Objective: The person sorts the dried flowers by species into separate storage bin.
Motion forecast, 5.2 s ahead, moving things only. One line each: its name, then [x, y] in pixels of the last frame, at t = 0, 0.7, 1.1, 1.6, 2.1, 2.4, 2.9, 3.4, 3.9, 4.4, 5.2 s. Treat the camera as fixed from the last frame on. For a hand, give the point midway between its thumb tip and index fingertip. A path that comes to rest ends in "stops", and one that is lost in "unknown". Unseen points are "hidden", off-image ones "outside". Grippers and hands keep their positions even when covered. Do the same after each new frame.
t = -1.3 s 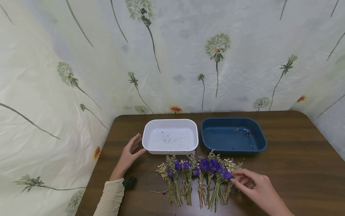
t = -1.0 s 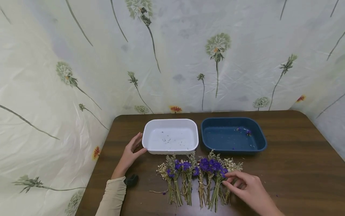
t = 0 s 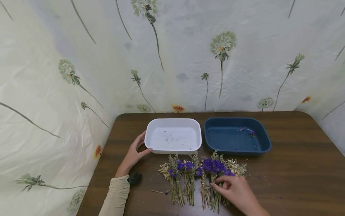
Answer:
purple dried flower bunch: [212, 174] [213, 174] [213, 174] [210, 172] [206, 168] [204, 159] [197, 145] [185, 138] [176, 135] [172, 134] [166, 138]
right hand: [217, 183] [217, 182] [218, 181] [217, 177] [214, 171] [212, 162] [205, 149] [194, 142] [186, 138] [181, 136] [176, 139]

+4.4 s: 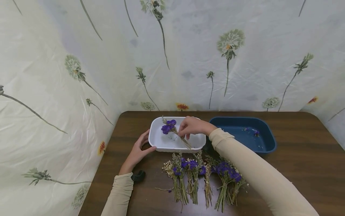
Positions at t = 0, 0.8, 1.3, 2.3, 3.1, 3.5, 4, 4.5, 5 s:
purple dried flower bunch: [176, 132] [170, 136] stops
right hand: [185, 134] [180, 137] [180, 138] [180, 136] [182, 129] [188, 128] [197, 134] [205, 142] [217, 154]

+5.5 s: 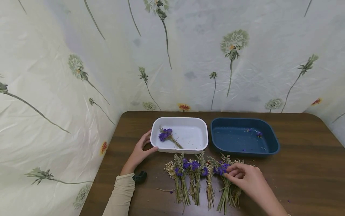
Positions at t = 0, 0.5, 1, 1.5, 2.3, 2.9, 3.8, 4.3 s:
purple dried flower bunch: [227, 184] [227, 184] [227, 184] [228, 183] [228, 181] [227, 178] [222, 168] [216, 159]
right hand: [230, 171] [235, 184] [230, 186] [231, 186] [233, 184] [234, 180] [227, 168] [222, 160]

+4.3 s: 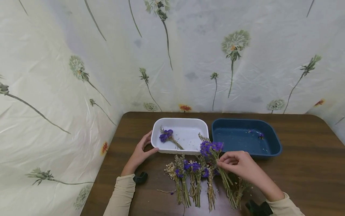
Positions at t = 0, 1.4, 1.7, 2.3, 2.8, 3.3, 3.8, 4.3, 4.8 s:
purple dried flower bunch: [217, 160] [198, 136] [193, 133] [184, 133] [180, 134] [178, 136] stops
right hand: [223, 161] [205, 139] [201, 135] [191, 134] [188, 135] [188, 138] [188, 138] [188, 138] [187, 135]

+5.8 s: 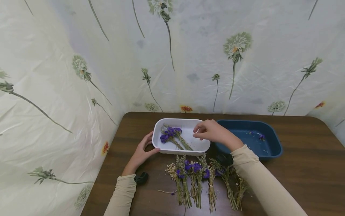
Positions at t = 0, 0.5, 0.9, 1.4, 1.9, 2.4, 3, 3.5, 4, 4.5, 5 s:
right hand: [199, 134] [207, 141] [214, 149] [220, 161] [226, 170] [231, 179] [232, 181] [232, 182] [233, 180] [232, 177] [232, 177]

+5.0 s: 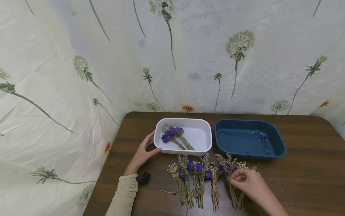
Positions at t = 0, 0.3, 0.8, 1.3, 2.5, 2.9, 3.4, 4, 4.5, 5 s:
purple dried flower bunch with gray sprigs: [229, 176] [230, 177] [227, 178] [227, 175] [213, 153] [209, 148] [203, 140] [194, 134] [192, 133] [190, 134]
right hand: [234, 177] [235, 178] [233, 178] [233, 176] [220, 155] [216, 149] [210, 141] [202, 136] [200, 134] [197, 135]

